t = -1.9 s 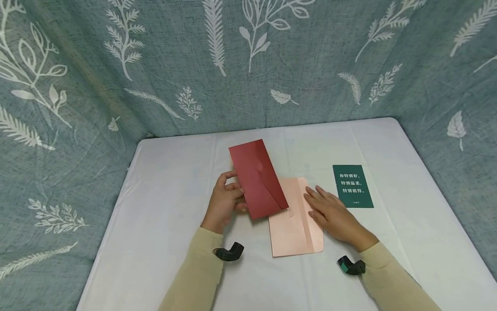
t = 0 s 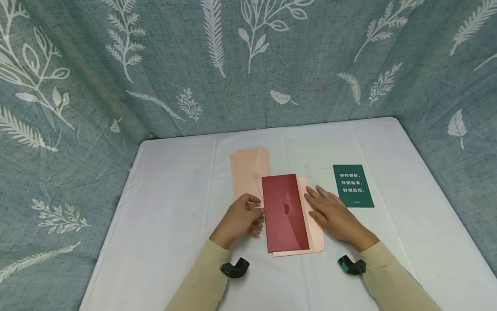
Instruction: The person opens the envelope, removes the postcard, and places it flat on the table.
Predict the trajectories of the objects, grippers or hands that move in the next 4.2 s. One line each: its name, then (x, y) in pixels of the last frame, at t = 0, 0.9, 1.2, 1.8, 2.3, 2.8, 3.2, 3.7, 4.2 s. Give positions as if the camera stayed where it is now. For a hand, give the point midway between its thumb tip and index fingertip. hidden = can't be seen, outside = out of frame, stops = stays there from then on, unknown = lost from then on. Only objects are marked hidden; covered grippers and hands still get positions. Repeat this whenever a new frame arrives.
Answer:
left hand: (253, 204) (269, 217) unknown

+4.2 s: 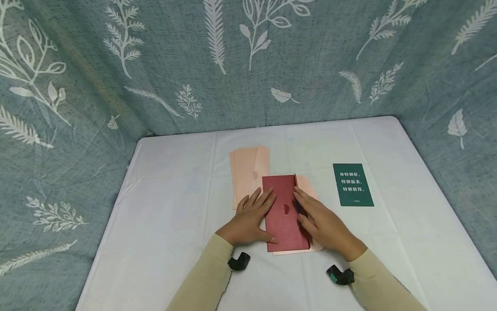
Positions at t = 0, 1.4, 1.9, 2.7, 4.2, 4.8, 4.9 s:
left hand: (267, 215) (267, 214) (272, 208) (278, 204) (287, 217) stops

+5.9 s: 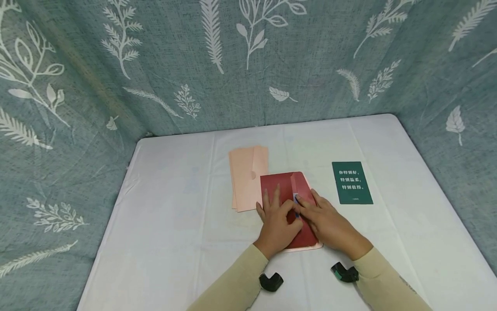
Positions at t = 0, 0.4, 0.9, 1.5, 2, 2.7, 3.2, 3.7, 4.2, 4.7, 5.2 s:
blue postcard: (297, 200) (297, 202) (299, 204) (301, 211) (303, 209) (306, 203) (307, 202) (307, 203) (307, 202) (310, 199) (314, 197)
right hand: (288, 210) (288, 211) (290, 212) (297, 206) (300, 203) (305, 199) (315, 185) (316, 186) (307, 195) (312, 194) (316, 191)

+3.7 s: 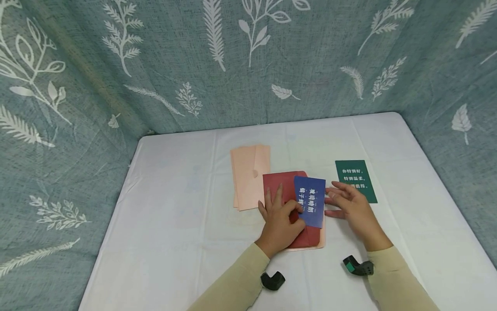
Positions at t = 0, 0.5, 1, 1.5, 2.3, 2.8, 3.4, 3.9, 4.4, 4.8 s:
blue postcard: (309, 202) (310, 202) (312, 199) (317, 196) (323, 191) (333, 188) (344, 183) (354, 180) stops
right hand: (319, 186) (309, 195) (314, 193) (318, 190) (326, 184) (335, 181) (346, 177) (355, 173) (358, 175) (363, 174)

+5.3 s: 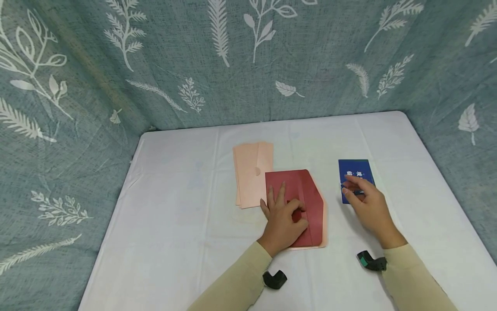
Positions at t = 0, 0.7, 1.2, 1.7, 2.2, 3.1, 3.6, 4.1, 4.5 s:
left hand: (291, 214) (292, 214) (291, 209) (281, 195) (261, 177) (223, 164) (222, 164) (226, 165) (228, 165)
right hand: (332, 182) (302, 200) stops

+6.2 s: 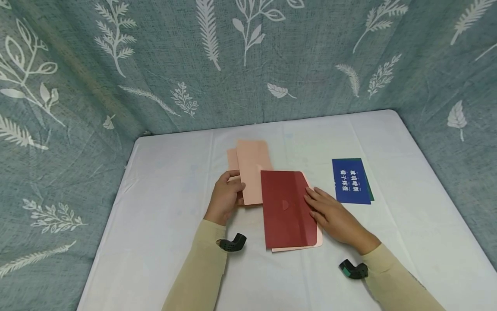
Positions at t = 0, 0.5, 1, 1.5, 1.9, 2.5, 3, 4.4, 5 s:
pink envelope: (256, 172) (239, 164) (231, 158) (241, 161) (261, 176) (281, 195) (283, 204) stops
left hand: (234, 176) (220, 172) (211, 169) (221, 172) (237, 186) (255, 203) (260, 209) (273, 216) (273, 216)
right hand: (296, 203) (296, 202) (296, 203) (296, 203) (296, 202) (296, 202) (296, 203) (296, 202) (282, 211)

